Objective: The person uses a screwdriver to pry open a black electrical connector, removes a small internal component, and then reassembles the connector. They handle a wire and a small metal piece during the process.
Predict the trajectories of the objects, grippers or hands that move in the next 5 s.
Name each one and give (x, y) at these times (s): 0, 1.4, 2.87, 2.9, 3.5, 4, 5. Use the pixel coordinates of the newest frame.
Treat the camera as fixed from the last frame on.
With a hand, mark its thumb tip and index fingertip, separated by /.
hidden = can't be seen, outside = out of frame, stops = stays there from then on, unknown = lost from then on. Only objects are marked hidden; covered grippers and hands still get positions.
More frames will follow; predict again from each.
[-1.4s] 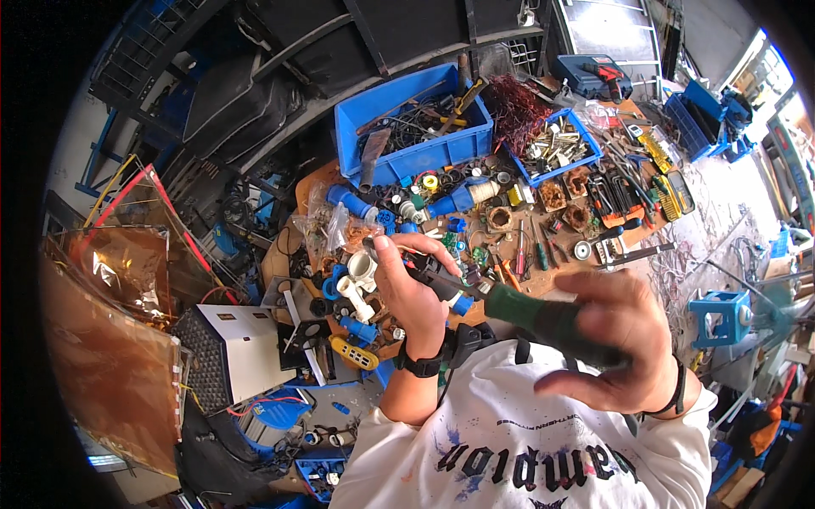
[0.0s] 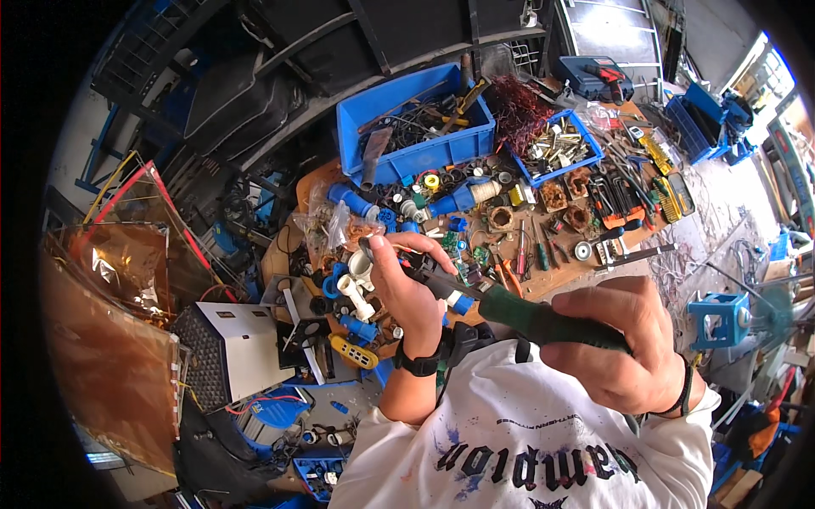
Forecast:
large green-handled screwdriver: (520, 314) (533, 297) (528, 304) (529, 304) (527, 311) (527, 294) (520, 299)
black cable with colored wire ends: (365, 244) (381, 236) (370, 246) (370, 246) (370, 246) (365, 246) (361, 245)
left hand: (369, 241)/(421, 246) (386, 235)/(438, 243) (375, 244)/(428, 249) (375, 244)/(427, 249) (376, 244)/(427, 249) (374, 246)/(422, 247) (369, 240)/(415, 240)
right hand: (565, 357)/(549, 342) (570, 369)/(597, 282) (567, 344)/(598, 265) (566, 342)/(599, 258) (562, 383)/(583, 313) (570, 331)/(582, 287) (568, 337)/(558, 295)

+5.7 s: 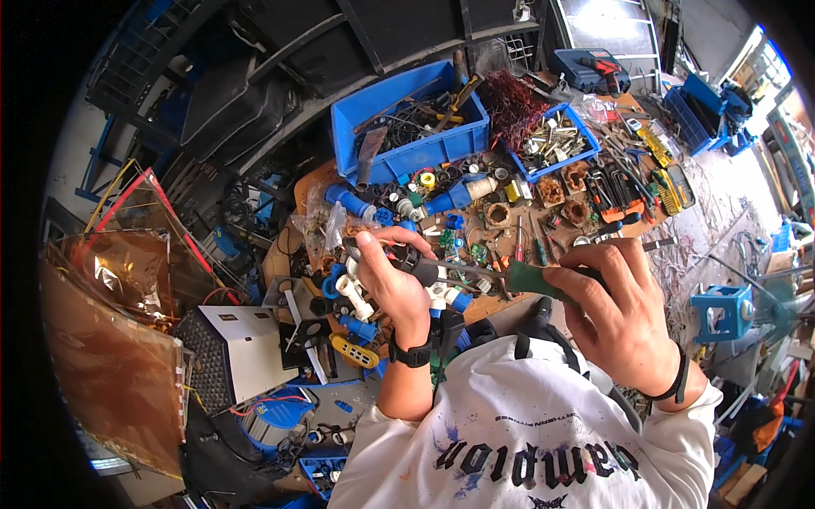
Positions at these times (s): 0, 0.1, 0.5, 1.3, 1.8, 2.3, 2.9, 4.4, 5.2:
large green-handled screwdriver: (526, 277) (531, 269) (553, 253) (515, 251) (512, 255) (512, 255) (512, 255) hidden hidden
black cylindrical electrical connector: (414, 265) (413, 260) (416, 233) (473, 199) (484, 194) (496, 189) (451, 238) (594, 202) (635, 219)
black cable with colored wire ends: (350, 243) (351, 238) (378, 224) (480, 185) (483, 172) (507, 188) (477, 231) (509, 217) (562, 190)
left hand: (359, 234)/(405, 237) (358, 229)/(404, 231) (391, 212)/(417, 218) (456, 173)/(465, 189) (543, 199)/(541, 179) (482, 162)/(478, 164) (421, 216)/(424, 204) (470, 172)/(505, 184) (547, 164)/(550, 213)
right hand: (579, 302)/(561, 273) (577, 293)/(562, 262) (572, 258)/(566, 251) (522, 246)/(523, 251) (528, 200)/(510, 201) (538, 225)/(523, 231) (561, 169)/(540, 178) (598, 229)/(589, 193) (630, 237)/(636, 197)

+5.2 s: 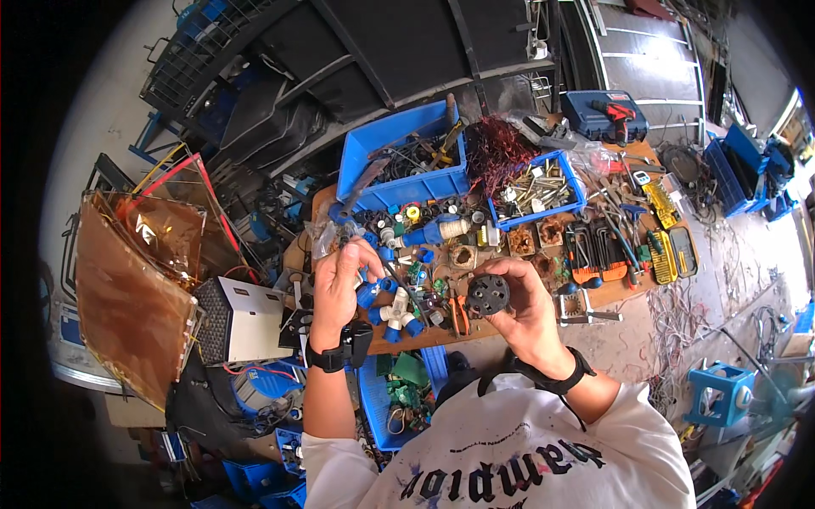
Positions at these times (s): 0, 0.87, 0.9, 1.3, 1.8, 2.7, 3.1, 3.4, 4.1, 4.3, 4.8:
black cylindrical electrical connector: (489, 294) (497, 266) (495, 265) (480, 269) (420, 272) (356, 306) (355, 308) (354, 310) (365, 306) (369, 309) (348, 309)
black cable with colored wire ends: (379, 261) (379, 263) (378, 264) (357, 277) (317, 287) (294, 288) (286, 295) (288, 292) (348, 255) (376, 248) (365, 239)
left hand: (349, 243)/(377, 276) (355, 251)/(375, 286) (353, 252)/(374, 286) (332, 266)/(356, 291) (299, 268)/(323, 292) (283, 269)/(306, 288) (277, 275)/(299, 297) (278, 276)/(298, 299) (353, 250)/(358, 263) (365, 258)/(364, 266) (324, 272)/(358, 275)
right hand: (483, 310)/(490, 272) (507, 268)/(478, 259) (514, 261)/(478, 257) (506, 246)/(463, 261) (403, 290)/(415, 252) (359, 320)/(343, 282) (358, 320)/(346, 289) (357, 320)/(345, 288) (355, 323)/(370, 293) (361, 326)/(372, 298) (345, 327)/(340, 294)

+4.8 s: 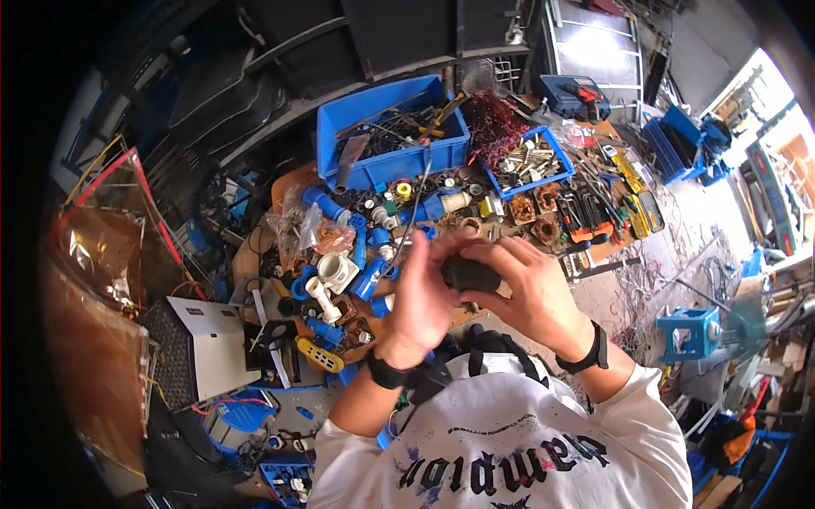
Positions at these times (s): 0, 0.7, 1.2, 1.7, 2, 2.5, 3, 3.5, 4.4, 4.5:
black cylindrical electrical connector: (471, 274) (452, 263) (459, 280) (485, 248) (470, 257) (474, 249) (468, 254) (485, 281) (492, 306) (493, 310)
left hand: (416, 233)/(466, 232) (422, 237)/(450, 229) (434, 227)/(465, 225) (424, 218)/(468, 217) (432, 226)/(476, 221) (430, 222)/(480, 222) (418, 231)/(459, 232) (441, 259)/(468, 260) (455, 262)/(486, 281) (461, 262)/(494, 284)
right hand: (470, 298)/(474, 252) (484, 291)/(509, 175) (464, 314)/(448, 241) (491, 275)/(473, 223) (482, 285)/(471, 223) (481, 282)/(476, 215) (469, 287)/(474, 223) (498, 309)/(489, 253) (497, 345)/(493, 279) (495, 353)/(494, 282)

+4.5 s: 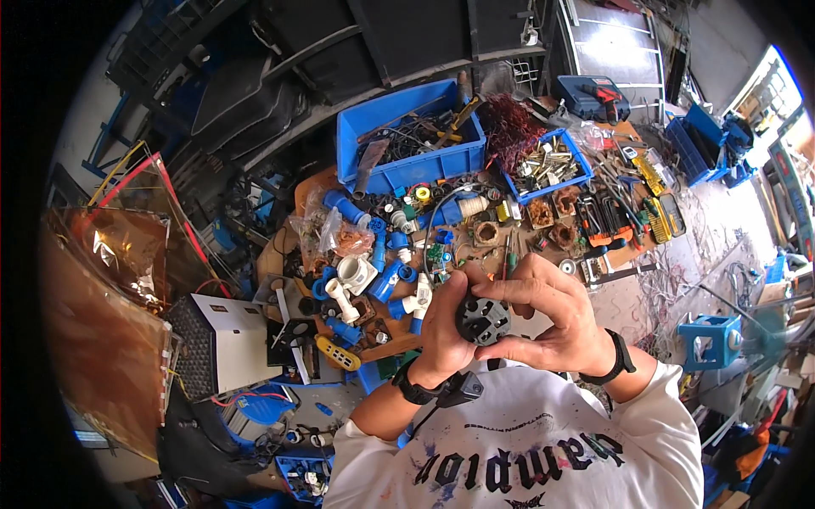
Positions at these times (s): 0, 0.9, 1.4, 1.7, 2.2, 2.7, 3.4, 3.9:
black cylindrical electrical connector: (483, 318) (479, 311) (462, 306) (458, 312) (449, 310) (450, 306) (368, 305) (368, 312)
left hand: (453, 271)/(488, 292) (433, 286)/(496, 290) (416, 283)/(491, 305) (417, 299)/(483, 305) (439, 324)/(454, 303) (464, 324)/(450, 298) (388, 311)/(380, 300) (386, 314)/(375, 306)
right hand: (482, 361)/(481, 292) (476, 347)/(476, 282) (474, 324)/(469, 275) (474, 324)/(466, 285) (470, 323)/(454, 273) (471, 314)/(455, 274) (541, 291)/(534, 290) (510, 309)/(506, 313)

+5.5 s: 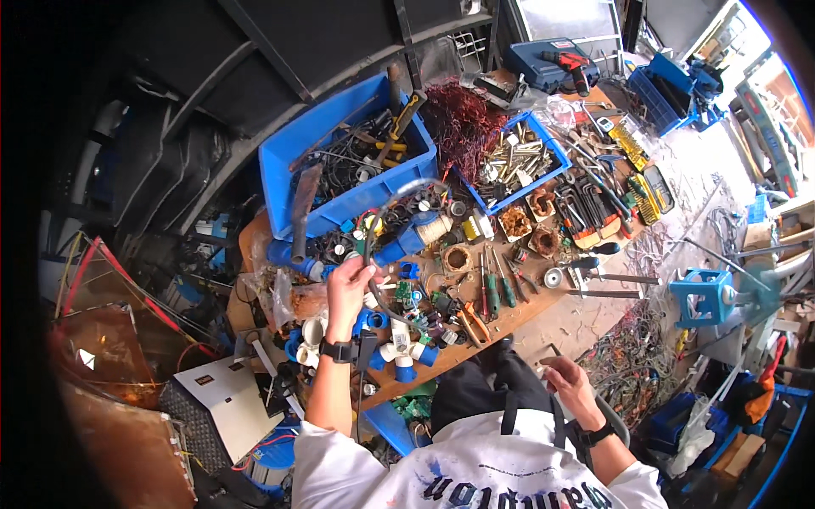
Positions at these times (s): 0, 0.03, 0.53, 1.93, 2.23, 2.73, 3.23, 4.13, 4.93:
black cable with colored wire ends: (367, 248) (362, 248) (433, 346) (578, 436) (602, 416) (613, 405) (616, 409) (601, 386) (606, 379)
left hand: (373, 267)/(376, 262) (369, 267)/(372, 261) (456, 349)/(448, 328) (495, 460)/(491, 415) (533, 439)/(534, 395) (557, 424)/(558, 383) (510, 418)/(501, 379) (469, 368)/(483, 344) (583, 343)/(602, 326)
right hand: (548, 369)/(542, 366) (544, 369)/(537, 366) (563, 320)/(534, 315) (729, 319)/(714, 315) (736, 305)/(723, 301) (737, 309)/(728, 295) (740, 292)/(736, 282) (746, 310)/(741, 297) (731, 304)/(731, 284)

